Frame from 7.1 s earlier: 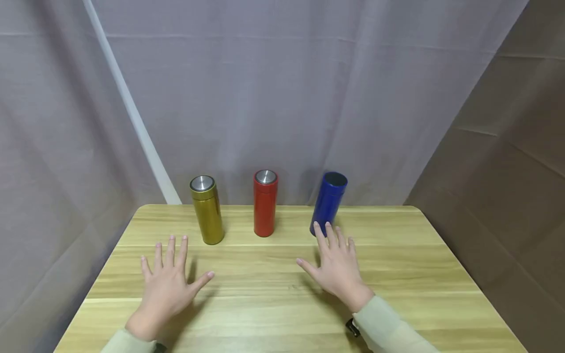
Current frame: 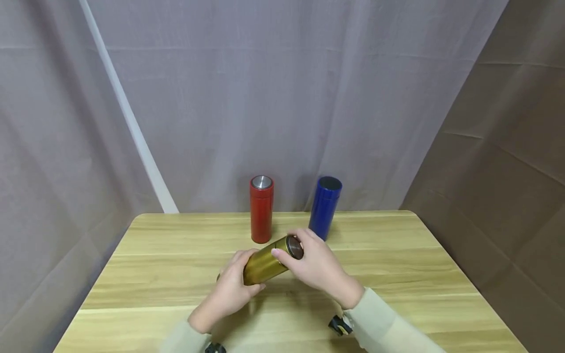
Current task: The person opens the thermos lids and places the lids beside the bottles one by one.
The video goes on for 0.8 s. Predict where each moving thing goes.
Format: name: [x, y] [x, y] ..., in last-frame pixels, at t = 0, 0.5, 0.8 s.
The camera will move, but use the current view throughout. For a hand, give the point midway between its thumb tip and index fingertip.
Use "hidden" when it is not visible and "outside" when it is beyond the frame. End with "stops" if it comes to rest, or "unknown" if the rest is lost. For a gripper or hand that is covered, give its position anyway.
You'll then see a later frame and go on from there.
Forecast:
gold thermos bottle: [256, 268] [246, 263] [245, 262]
left hand: [273, 267] [266, 262] [263, 261]

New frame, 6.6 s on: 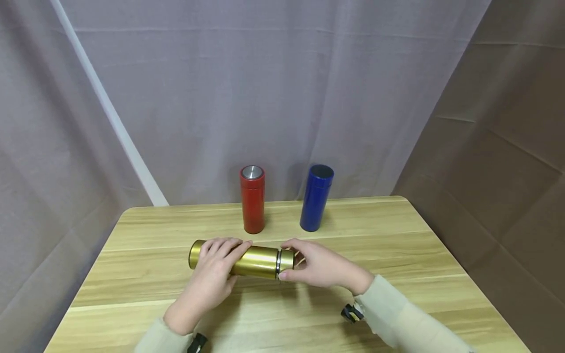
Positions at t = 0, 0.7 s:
gold thermos bottle: [237, 259] [228, 245]
gold thermos lid: [287, 263] [291, 250]
left hand: [254, 258] [241, 245]
right hand: [289, 259] [293, 247]

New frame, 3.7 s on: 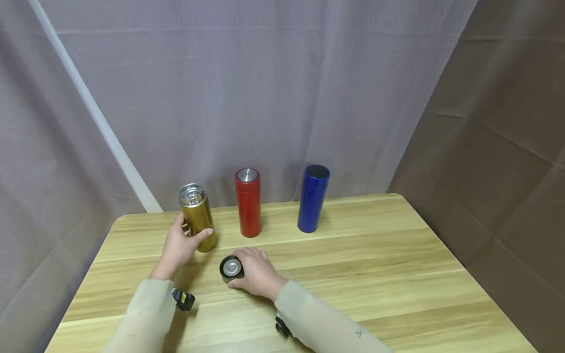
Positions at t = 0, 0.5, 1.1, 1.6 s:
left hand: [214, 221] [209, 217] [207, 225] [228, 226]
right hand: [241, 268] [239, 265] [266, 236] [278, 215]

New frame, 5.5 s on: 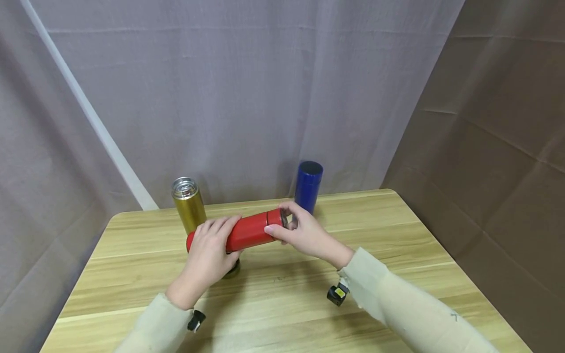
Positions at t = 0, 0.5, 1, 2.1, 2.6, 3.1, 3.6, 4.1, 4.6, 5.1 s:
red thermos bottle: [232, 233] [231, 236] [228, 238] [228, 240] [228, 243] stops
red thermos lid: [277, 223] [277, 226] [277, 228] [276, 233] [275, 236] stops
left hand: [252, 233] [249, 235] [246, 237] [248, 240] [248, 241] stops
right hand: [281, 219] [281, 223] [279, 227] [283, 229] [284, 234] [283, 235] [282, 236] [285, 229] [283, 235] [282, 239]

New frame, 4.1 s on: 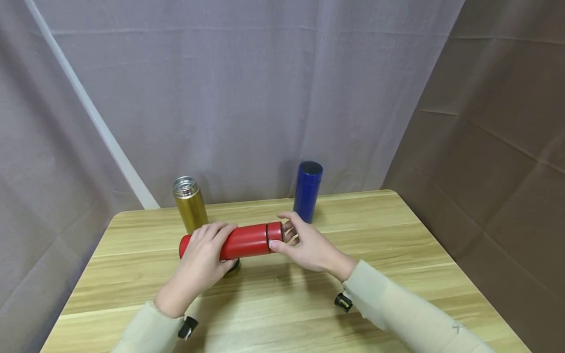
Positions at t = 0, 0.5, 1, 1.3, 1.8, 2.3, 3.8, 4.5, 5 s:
red thermos bottle: [227, 242] [227, 242] [224, 242] [224, 244] [227, 245] [226, 244] [227, 244] [228, 246] [214, 246]
red thermos lid: [275, 236] [275, 236] [273, 237] [271, 238] [275, 240] [275, 238] [277, 241] [278, 249] [283, 239]
left hand: [246, 242] [247, 242] [244, 242] [243, 244] [246, 245] [246, 244] [247, 244] [248, 245] [232, 244]
right hand: [284, 229] [283, 234] [281, 238] [280, 234] [281, 234] [280, 236] [282, 233] [280, 249] [287, 240]

